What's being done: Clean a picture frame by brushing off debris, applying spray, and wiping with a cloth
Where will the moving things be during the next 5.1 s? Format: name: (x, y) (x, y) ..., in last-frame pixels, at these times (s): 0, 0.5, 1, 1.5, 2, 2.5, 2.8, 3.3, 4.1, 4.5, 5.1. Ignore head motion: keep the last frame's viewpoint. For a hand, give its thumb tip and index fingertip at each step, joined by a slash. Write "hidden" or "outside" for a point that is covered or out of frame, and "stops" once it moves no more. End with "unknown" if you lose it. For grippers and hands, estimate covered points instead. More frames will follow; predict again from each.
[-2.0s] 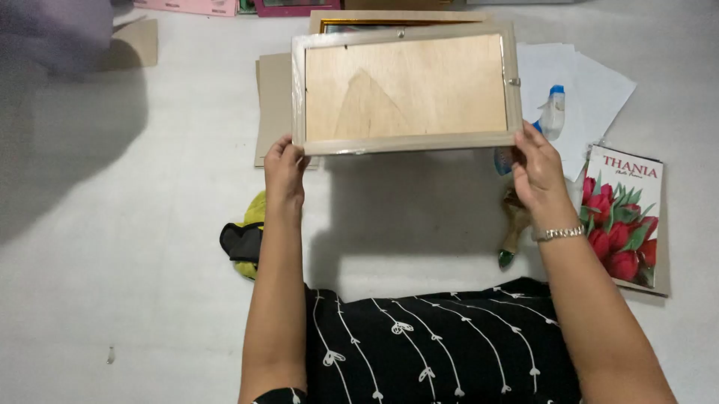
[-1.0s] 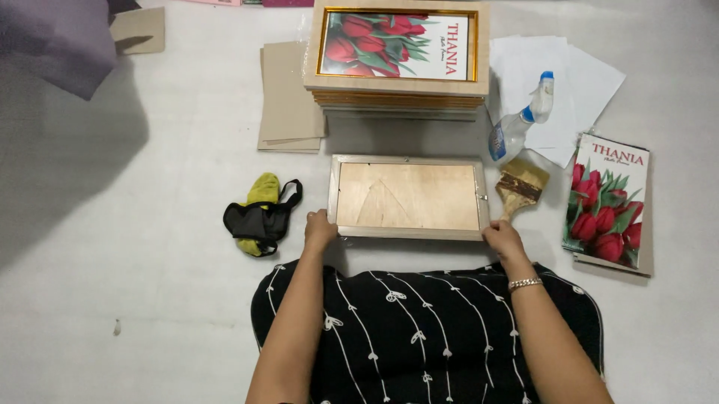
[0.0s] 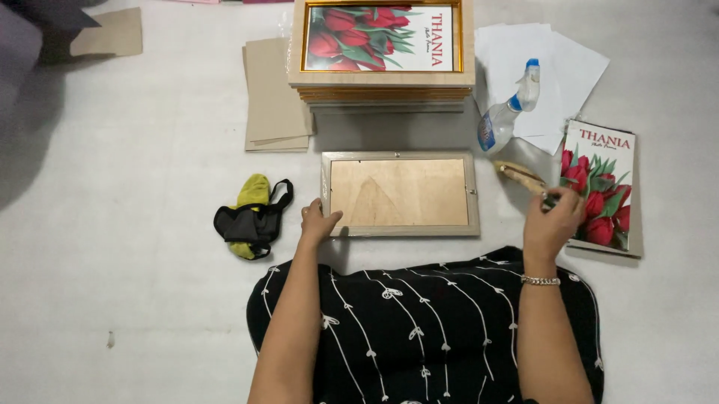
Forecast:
wide paintbrush with green-tipped wooden handle: (528, 181) (503, 202) (485, 190) (478, 187) (481, 169) (479, 172) (473, 163) (465, 211) (414, 211) (433, 211) (356, 185)
left hand: (342, 214)/(318, 202) (339, 211)/(319, 204) (337, 210)/(320, 204) (336, 210)/(321, 206) (336, 208)/(322, 206) (336, 209)/(322, 206) (337, 207)/(323, 205) (324, 194)/(311, 198) (297, 188)/(302, 193) stops
right hand: (540, 198)/(552, 192) (490, 207)/(499, 190) (468, 187)/(478, 182) (462, 186)/(473, 184) (473, 165)/(482, 155) (466, 165)/(478, 167) (467, 164)/(472, 147) (463, 224)/(463, 209) (422, 224)/(419, 210) (434, 223)/(444, 213) (355, 181)/(360, 175)

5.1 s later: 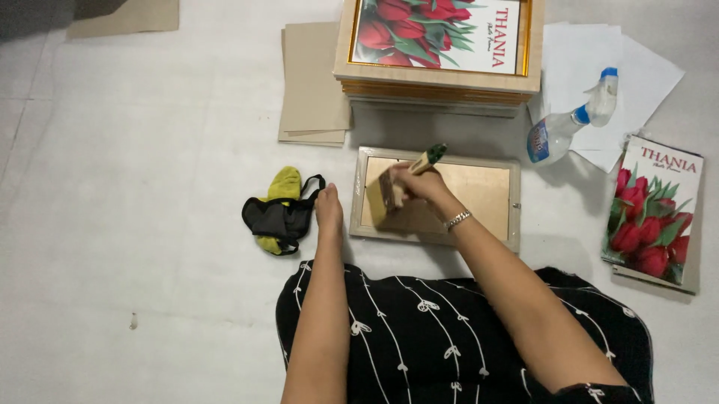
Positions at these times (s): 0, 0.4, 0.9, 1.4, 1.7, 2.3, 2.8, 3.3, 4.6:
wide paintbrush with green-tipped wooden handle: (398, 184) (394, 196) (384, 159) (525, 164) (431, 159) (439, 159) (532, 171) (537, 175) (387, 208)
right hand: (391, 177)/(395, 170) (383, 188)/(385, 183) (380, 172)/(381, 157) (524, 176)/(537, 163) (428, 171)/(428, 156) (431, 172)/(431, 155) (521, 165)/(531, 160) (529, 166)/(537, 172) (378, 196)/(381, 193)

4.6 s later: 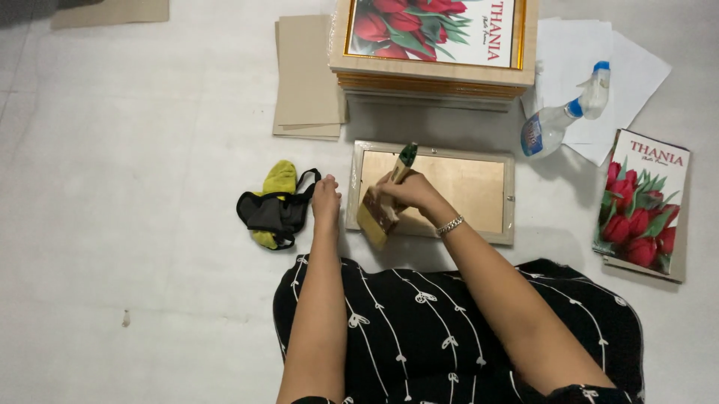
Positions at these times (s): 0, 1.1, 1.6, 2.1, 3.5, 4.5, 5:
wide paintbrush with green-tipped wooden handle: (384, 201) (419, 154) (508, 176) (371, 173) (407, 207) (370, 204) (499, 201)
right hand: (375, 189)/(378, 186) (414, 155)/(417, 144) (499, 173)/(511, 177) (364, 176)/(365, 160) (407, 209)/(401, 194) (368, 205)/(365, 187) (498, 203)/(497, 186)

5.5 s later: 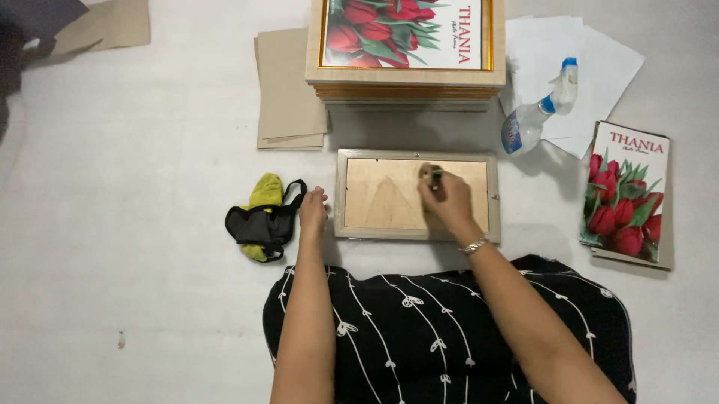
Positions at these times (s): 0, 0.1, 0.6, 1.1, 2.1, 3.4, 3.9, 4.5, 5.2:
wide paintbrush with green-tipped wooden handle: (430, 180) (390, 179) (422, 172) (482, 161) (378, 136) (466, 208) (481, 216) (461, 207) (428, 152)
right hand: (420, 182)/(430, 187) (379, 181)/(386, 182) (418, 169)/(420, 161) (466, 160)/(481, 163) (371, 146)/(373, 135) (461, 207)/(458, 198) (477, 217)/(477, 211) (458, 211)/(452, 199) (422, 150)/(423, 139)

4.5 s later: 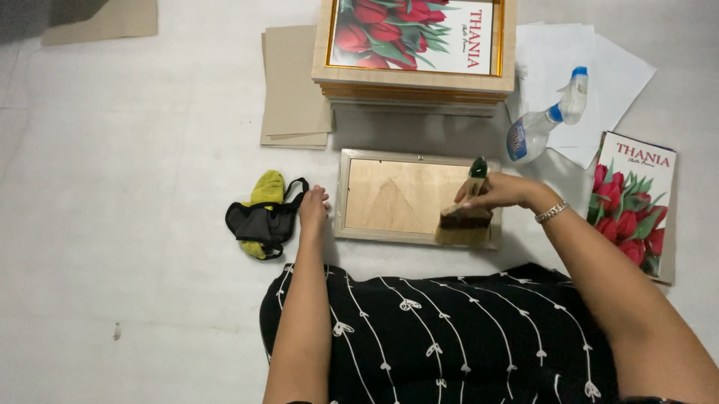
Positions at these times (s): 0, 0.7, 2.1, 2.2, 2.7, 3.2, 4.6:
wide paintbrush with green-tipped wooden handle: (467, 209) (436, 152) (367, 195) (376, 162) (418, 163) (422, 172) (499, 209)
right hand: (463, 212)/(458, 200) (431, 149)/(432, 139) (358, 191)/(359, 184) (371, 162)/(371, 150) (422, 156)/(428, 150) (421, 169)/(429, 159) (498, 209)/(507, 212)

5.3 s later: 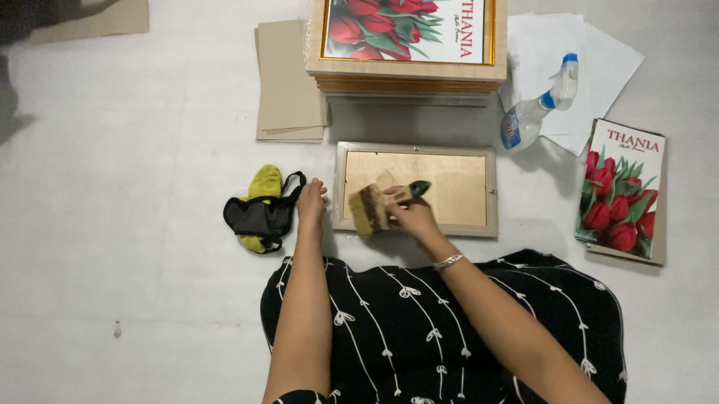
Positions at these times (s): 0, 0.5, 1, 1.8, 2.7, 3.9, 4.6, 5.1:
wide paintbrush with green-tipped wooden handle: (384, 205) (511, 194) (540, 175) (535, 185) stops
left hand: (316, 180)/(321, 184) (317, 181)/(320, 185) (319, 182)/(321, 187) (325, 187)/(321, 188) (331, 189)/(327, 190) (342, 186)/(330, 183) (341, 183)/(333, 182) (360, 215)/(329, 180)
right hand: (387, 206)/(387, 193) (516, 199)/(516, 184) (542, 198)/(530, 186) (477, 186)/(493, 177) (483, 186)/(492, 183) (481, 185)/(491, 180) (483, 185)/(495, 179) (392, 167)/(393, 154)

